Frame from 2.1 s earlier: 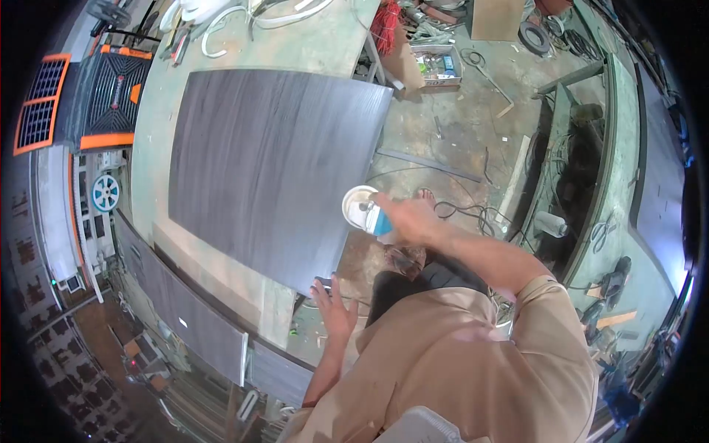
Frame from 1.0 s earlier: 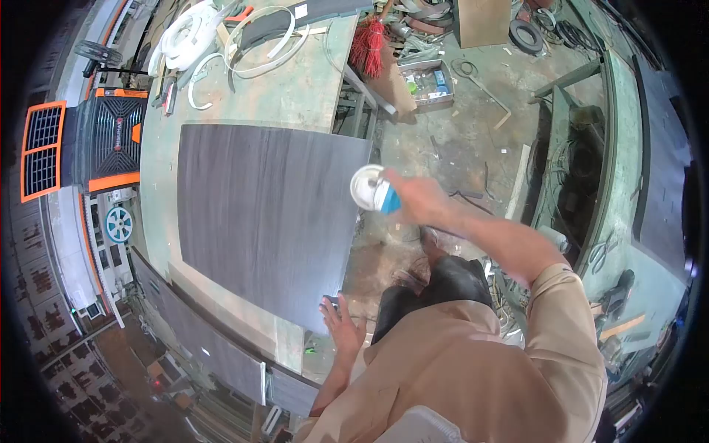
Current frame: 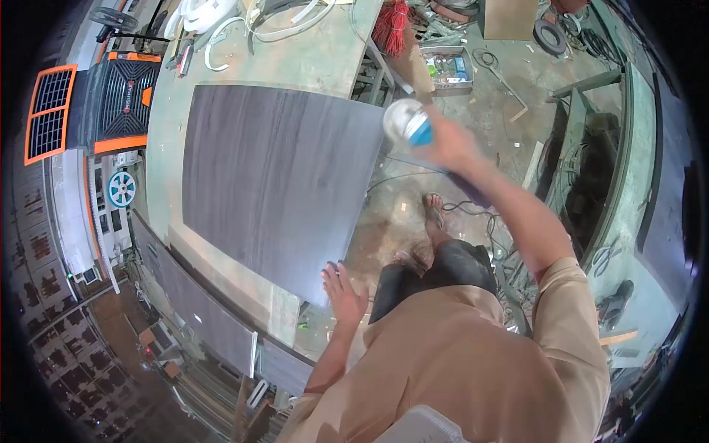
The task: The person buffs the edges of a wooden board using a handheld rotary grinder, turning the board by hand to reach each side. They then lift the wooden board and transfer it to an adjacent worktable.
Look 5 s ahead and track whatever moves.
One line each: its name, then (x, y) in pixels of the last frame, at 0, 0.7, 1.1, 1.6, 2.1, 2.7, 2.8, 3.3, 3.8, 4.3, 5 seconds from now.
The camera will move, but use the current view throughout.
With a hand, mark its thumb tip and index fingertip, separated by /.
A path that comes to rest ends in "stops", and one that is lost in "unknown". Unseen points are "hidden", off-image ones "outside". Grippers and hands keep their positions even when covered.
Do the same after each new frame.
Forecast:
teal angle grinder with buffing wheel: (421, 134) (413, 315) (375, 368) (308, 363) (317, 341) (403, 402) (435, 409) (581, 377) (606, 300) stops
left hand: (364, 287)/(337, 265) (340, 286)/(332, 270) (329, 319)/(326, 307) (353, 340)/(338, 329) (349, 338)/(335, 327) (401, 354)/(400, 337) (411, 353)/(416, 329) (524, 338)/(540, 305) (447, 297)/(436, 276) (345, 291)/(350, 290) (325, 297)/(328, 292)
right hand: (419, 155)/(425, 116) (444, 258)/(467, 236) (418, 304)/(442, 280) (342, 338)/(334, 311) (361, 290)/(363, 266) (449, 308)/(457, 289) (466, 313)/(473, 292) (551, 309)/(548, 298) (602, 276)/(601, 278) (605, 275)/(597, 278) (603, 273)/(611, 283)

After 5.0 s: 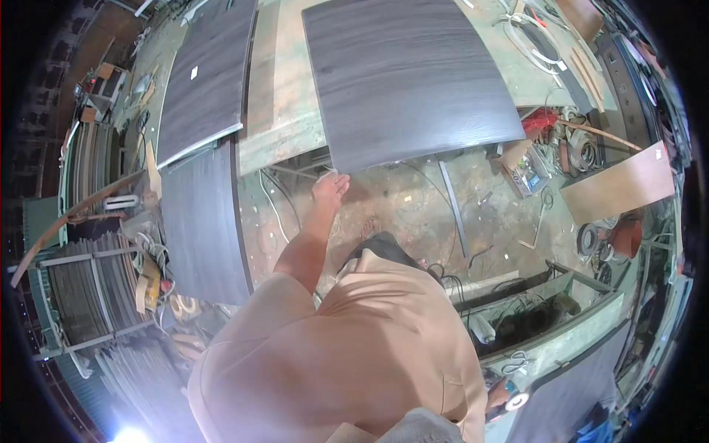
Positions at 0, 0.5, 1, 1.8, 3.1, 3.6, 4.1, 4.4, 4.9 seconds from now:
dark gray wood-grain board: (404, 78) (402, 76) (402, 75) (434, 87) (426, 87) (423, 82) stops
left hand: (333, 171)/(336, 171) (335, 153)/(341, 160) (337, 141)/(341, 153) (400, 183)/(398, 195) (398, 167)/(382, 141) (363, 114)/(343, 98) (312, 49)/(293, 46) (314, 52)/(300, 42) (294, 52)/(295, 53)
right hand: (507, 374)/(501, 390) (511, 318)/(514, 326) (493, 293)/(496, 298) (479, 261)/(486, 265) (469, 165)/(459, 165) (466, 160)/(453, 163) (474, 170)/(459, 181) (475, 172)/(463, 182) (474, 176)/(464, 184)

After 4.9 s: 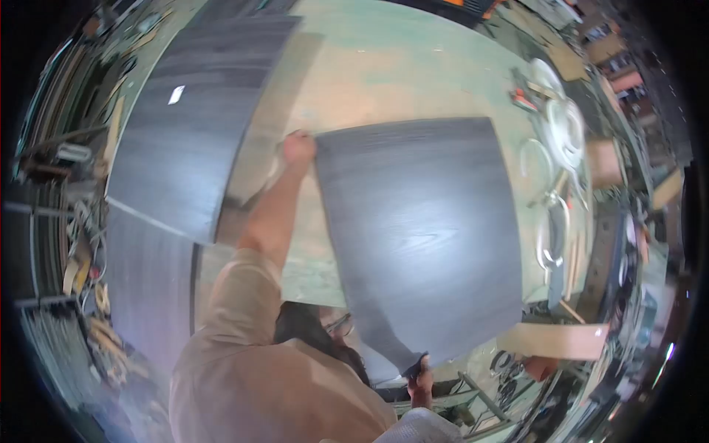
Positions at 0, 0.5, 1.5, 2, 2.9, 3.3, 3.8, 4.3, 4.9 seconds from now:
dark gray wood-grain board: (427, 238) (430, 244) (427, 242) (425, 240) (413, 246) (409, 258) (407, 266) (403, 257) (398, 263)
left hand: (307, 137)/(307, 136) (317, 145)/(312, 134) (322, 153)/(317, 142) (313, 141)/(311, 134) (264, 233)/(259, 228) (259, 301)/(254, 299) (272, 335)/(265, 337) (294, 352)/(289, 346) (293, 308)/(294, 308)
right hand: (427, 357)/(416, 355) (429, 355)/(414, 353) (428, 355)/(416, 354) (428, 356)/(417, 354) (461, 355)/(457, 355) (481, 333)/(482, 338) (467, 357)/(470, 358) (418, 353)/(409, 351) (354, 367)/(344, 361)

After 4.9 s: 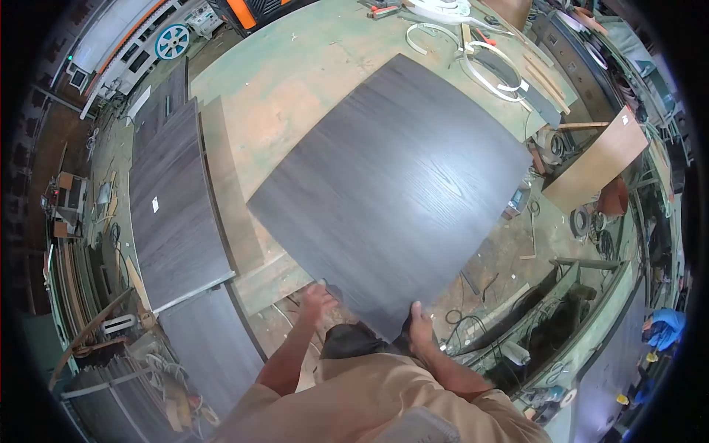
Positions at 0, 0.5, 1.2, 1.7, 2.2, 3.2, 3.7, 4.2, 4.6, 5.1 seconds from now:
teal angle grinder with buffing wheel: (551, 395) (551, 395) (551, 395) (551, 395) (552, 397) (563, 354) (550, 319) (512, 269) (502, 259) (501, 257)
dark gray wood-grain board: (390, 194) (393, 199) (374, 192) (385, 174) stops
left hand: (323, 283)/(328, 285) (351, 318)/(360, 317) (419, 296)/(429, 302) (421, 283)/(420, 281) (418, 287)/(410, 285) (534, 373)/(540, 345) (525, 342)/(531, 314) (484, 298)/(488, 272) (471, 291)/(477, 264) (472, 292)/(477, 264)
right hand: (417, 304)/(409, 307) (457, 300)/(449, 312) (487, 219)/(495, 227) (489, 344)/(483, 346) (549, 394)/(541, 401) (568, 352)/(565, 346) (561, 309)/(552, 298) (519, 257)/(509, 254) (510, 247)/(499, 244) (510, 245)/(498, 243)

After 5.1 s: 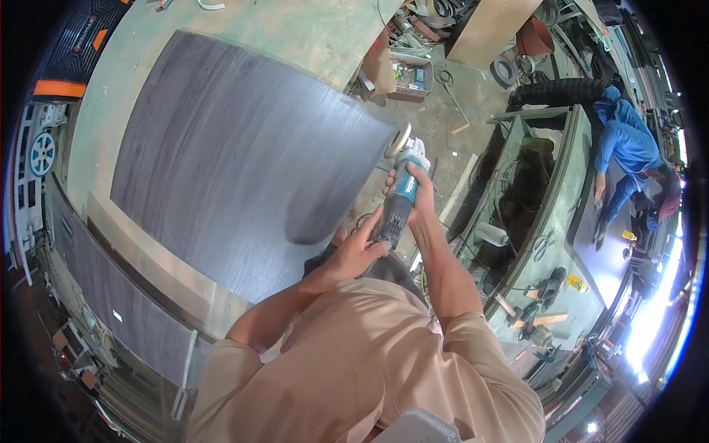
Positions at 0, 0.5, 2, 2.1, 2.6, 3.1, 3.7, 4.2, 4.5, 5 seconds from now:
teal angle grinder with buffing wheel: (403, 188) (398, 211) (459, 134) (459, 135) (458, 137) (460, 138) (477, 142) (449, 156) (420, 193) (446, 147)
dark gray wood-grain board: (241, 158) (241, 158) (265, 168) (265, 170) (265, 168) (265, 166) (257, 180) (263, 166) (259, 173) (254, 167)
left hand: (385, 246)/(379, 207) (359, 259)/(355, 224) (385, 151)/(365, 123) (386, 151)/(365, 123) (386, 151)/(366, 122) (392, 143)/(383, 118) (381, 160)/(369, 140) (340, 228)/(319, 211) stops
right hand: (411, 165)/(398, 166) (405, 187)/(394, 190) (444, 131)/(436, 134) (445, 131)/(437, 134) (444, 133)/(436, 136) (446, 135)/(440, 139) (466, 126)/(460, 135) (441, 168)/(440, 135) (418, 202)/(412, 165) (439, 159)/(441, 129)

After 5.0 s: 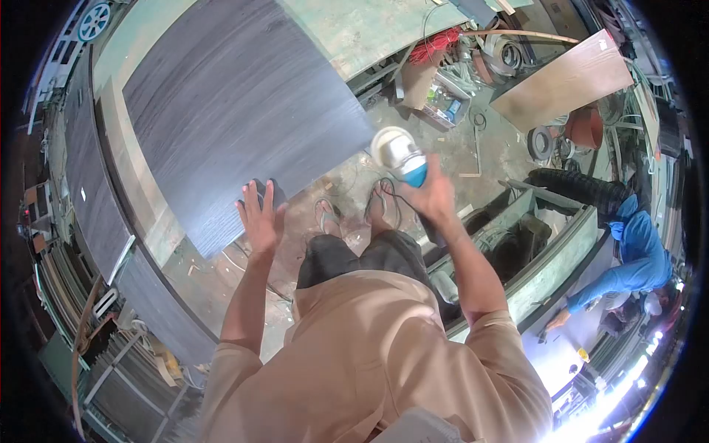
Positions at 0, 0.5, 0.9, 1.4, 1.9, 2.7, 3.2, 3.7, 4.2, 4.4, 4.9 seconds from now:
teal angle grinder with buffing wheel: (413, 174) (465, 184) (462, 183) (400, 192) (378, 220) (462, 325) (473, 346) (471, 345) (476, 347) hidden hidden
left hand: (283, 206)/(269, 182) (368, 159)/(367, 131) (246, 214)/(219, 213) (210, 262)/(208, 255) (272, 251)/(276, 237) (432, 339)/(438, 324) (437, 340)/(452, 324) (323, 256)/(315, 248) (324, 270)/(318, 262) (313, 268)/(309, 262) (247, 264)/(248, 260)
right hand: (404, 184)/(424, 156) (448, 188)/(471, 173) (446, 187)/(466, 169) (387, 183)/(405, 160) (374, 204)/(401, 187) (482, 324)/(477, 307) (478, 340)/(475, 339) (472, 342)/(471, 342) (477, 332)/(478, 333) (470, 337)/(474, 336) (466, 301)/(474, 306)

